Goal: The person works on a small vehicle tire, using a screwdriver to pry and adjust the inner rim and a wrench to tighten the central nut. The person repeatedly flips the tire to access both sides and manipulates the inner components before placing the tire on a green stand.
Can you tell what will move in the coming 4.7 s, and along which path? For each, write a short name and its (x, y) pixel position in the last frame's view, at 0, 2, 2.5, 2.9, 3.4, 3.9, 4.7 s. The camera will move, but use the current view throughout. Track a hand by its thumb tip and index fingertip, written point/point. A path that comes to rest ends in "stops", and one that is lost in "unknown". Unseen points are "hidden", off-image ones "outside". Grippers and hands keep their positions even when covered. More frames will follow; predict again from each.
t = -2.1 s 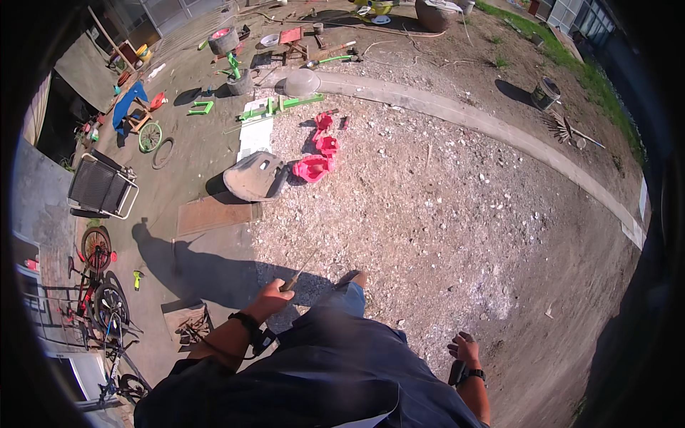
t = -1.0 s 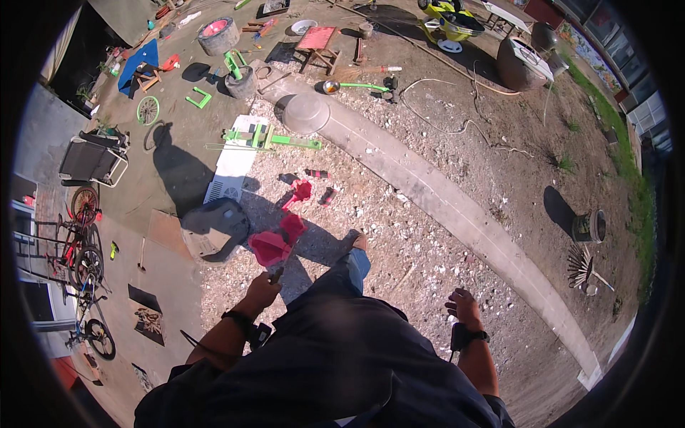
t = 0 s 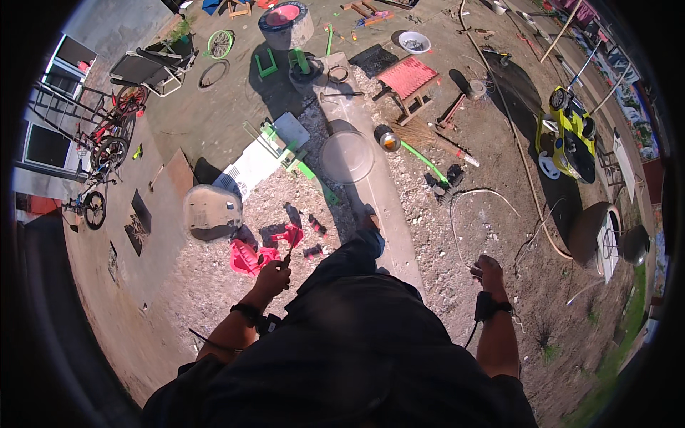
screwdriver: (287, 258) (286, 40) (288, 30) (281, 21) (283, 21) (286, 21) (261, 13)
left hand: (289, 273)/(284, 269) (288, 45)/(285, 43) (296, 29)/(290, 32) (283, 20)/(283, 25) (275, 17)/(276, 19) (294, 19)/(285, 24) (259, 12)/(259, 17)
right hand: (478, 265)/(478, 263) (318, 15)/(318, 10) (292, 26)/(288, 21) (295, 28)/(290, 20) (296, 32)/(291, 23) (295, 24)/(292, 19) (296, 26)/(292, 17)

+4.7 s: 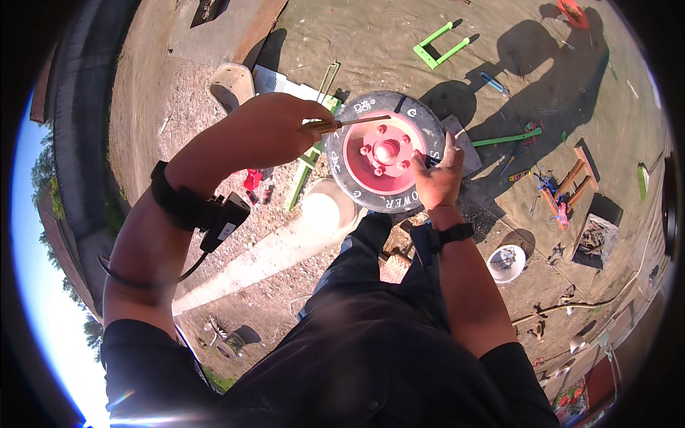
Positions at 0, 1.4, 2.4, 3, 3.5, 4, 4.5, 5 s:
screwdriver: (342, 123) (369, 90) (372, 156) (360, 97) (369, 90) (361, 100) (343, 93) (342, 100)
left hand: (315, 138)/(327, 124) (340, 80)/(345, 77) (356, 196)/(359, 168) (334, 95)/(339, 90) (338, 77)/(345, 75) (330, 98)/(333, 95) (320, 82)/(323, 80) (321, 86)/(328, 87)
right hand: (414, 156)/(449, 131) (414, 156)/(447, 132) (418, 152)/(454, 131) (415, 156)/(448, 132) (410, 154)/(441, 128) (410, 150)/(438, 120) (413, 152)/(436, 120) (424, 166)/(445, 133)

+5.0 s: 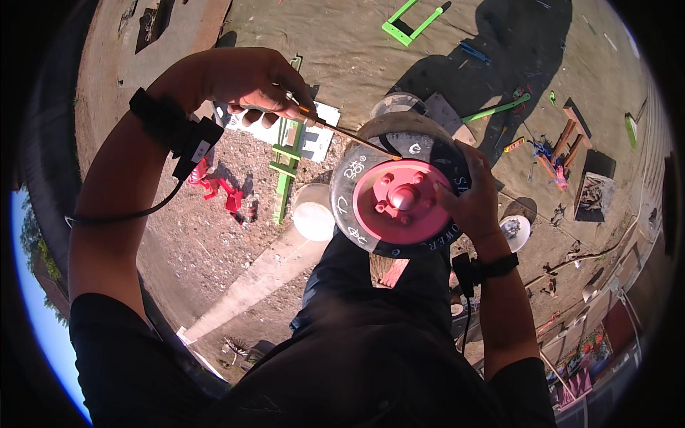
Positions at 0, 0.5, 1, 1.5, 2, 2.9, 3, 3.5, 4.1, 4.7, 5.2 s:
screwdriver: (332, 127) (348, 123) (327, 138) (313, 210) (335, 247) (354, 228) (355, 227) (351, 230) (359, 225) (360, 223) (339, 237)
small black tire with pink rim: (400, 188) (394, 186) (399, 183) (409, 185) (405, 179) (419, 164) (423, 162) (429, 159) (433, 158) (434, 158) (424, 161)
left hand: (300, 115)/(307, 110) (299, 101)/(312, 87) (278, 130)/(291, 124) (279, 239)/(282, 225) (316, 269)/(320, 256) (334, 254)/(339, 239) (335, 253)/(340, 237) (337, 256)/(336, 236) (343, 249)/(342, 232) (343, 248)/(342, 229) (330, 269)/(323, 247)
right hand: (440, 185)/(461, 143) (436, 176)/(453, 131) (430, 167)/(435, 119) (447, 168)/(477, 137) (407, 123)/(412, 88) (435, 103)/(439, 74) (439, 100)/(445, 74) (450, 100)/(450, 74) (455, 99)/(456, 73) (453, 99)/(454, 74) (443, 104)/(446, 77)

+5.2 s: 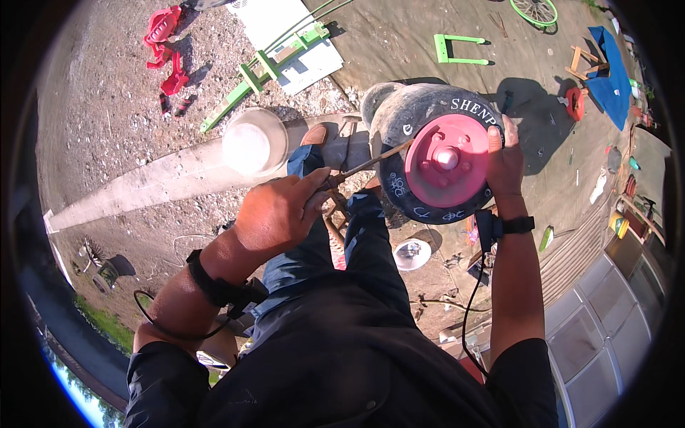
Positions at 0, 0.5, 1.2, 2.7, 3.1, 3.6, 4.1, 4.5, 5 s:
screwdriver: (353, 171) (364, 154) (359, 150) (370, 115) (364, 117) (362, 118) (379, 123) (392, 131) (402, 132)
small black tire with pink rim: (439, 154) (431, 152) (432, 154) (436, 155) (437, 156) (433, 154) (437, 155) (443, 157) (452, 161)
left hand: (318, 202)/(324, 173) (338, 184)/(325, 168) (334, 180)/(344, 149) (342, 107)/(339, 100) (334, 111)/(329, 101) (334, 112)/(333, 104) (346, 114)/(339, 106) (347, 117)/(351, 113) (353, 126)/(352, 121)
right hand: (492, 128)/(500, 114) (471, 132)/(488, 115) (469, 137)/(493, 119) (479, 133)/(487, 119) (480, 134)/(488, 118) (482, 131)/(488, 116) (488, 136)/(491, 120) (501, 140)/(498, 125) (510, 147)/(509, 136)

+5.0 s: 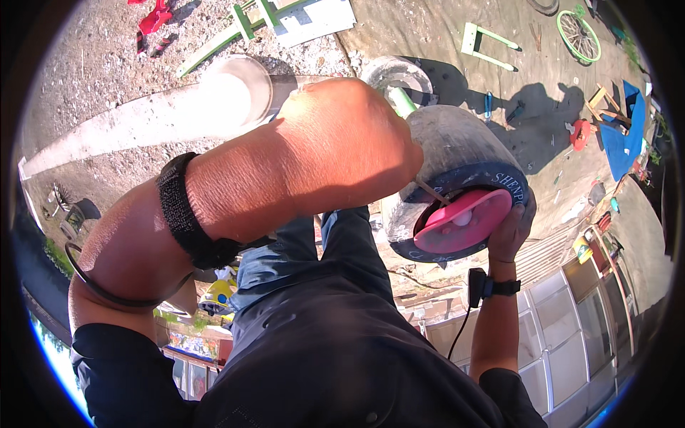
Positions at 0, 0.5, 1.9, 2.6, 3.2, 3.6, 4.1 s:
screwdriver: (428, 189) (432, 191) (406, 161) (387, 152) (379, 140) (377, 136) (366, 137)
small black tire with pink rim: (455, 187) (459, 188) (443, 183) (448, 189) (444, 182) (445, 183) (439, 180)
left hand: (369, 158)/(370, 152) (362, 166)/(370, 155) (379, 174)/(366, 152) (364, 161)/(354, 137) (358, 148)/(341, 124) (359, 145)/(341, 121) (351, 146)/(331, 121)
right hand: (520, 202)/(521, 183) (524, 206)/(524, 186) (503, 175)/(514, 158) (503, 184)/(512, 166) (497, 174)/(505, 158) (499, 175)/(509, 160) (497, 167)/(507, 151)

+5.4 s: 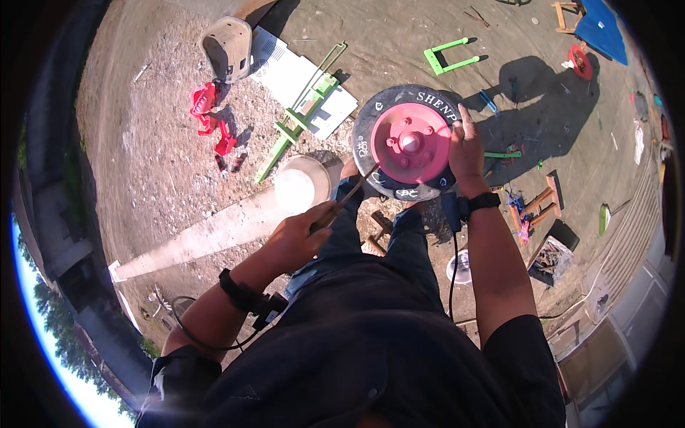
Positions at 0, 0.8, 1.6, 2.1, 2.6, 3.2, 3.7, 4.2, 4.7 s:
screwdriver: (340, 204) (341, 190) (339, 183) (344, 174) (338, 177) (344, 172) (352, 168) (352, 174) (354, 164)
left hand: (326, 233)/(329, 204) (324, 214)/(331, 192) (326, 207)/(325, 182) (333, 198)/(333, 185) (320, 202)/(325, 184) (338, 193)/(342, 169) (343, 187)/(335, 179) (341, 191)/(337, 183) (347, 180)/(344, 171)
right hand: (457, 123)/(460, 105) (456, 132)/(462, 116) (444, 138)/(452, 127) (441, 140)/(451, 127) (453, 138)/(461, 122) (455, 139)/(464, 124) (469, 136)/(475, 122) (467, 137)/(474, 123) (473, 129)/(476, 116)

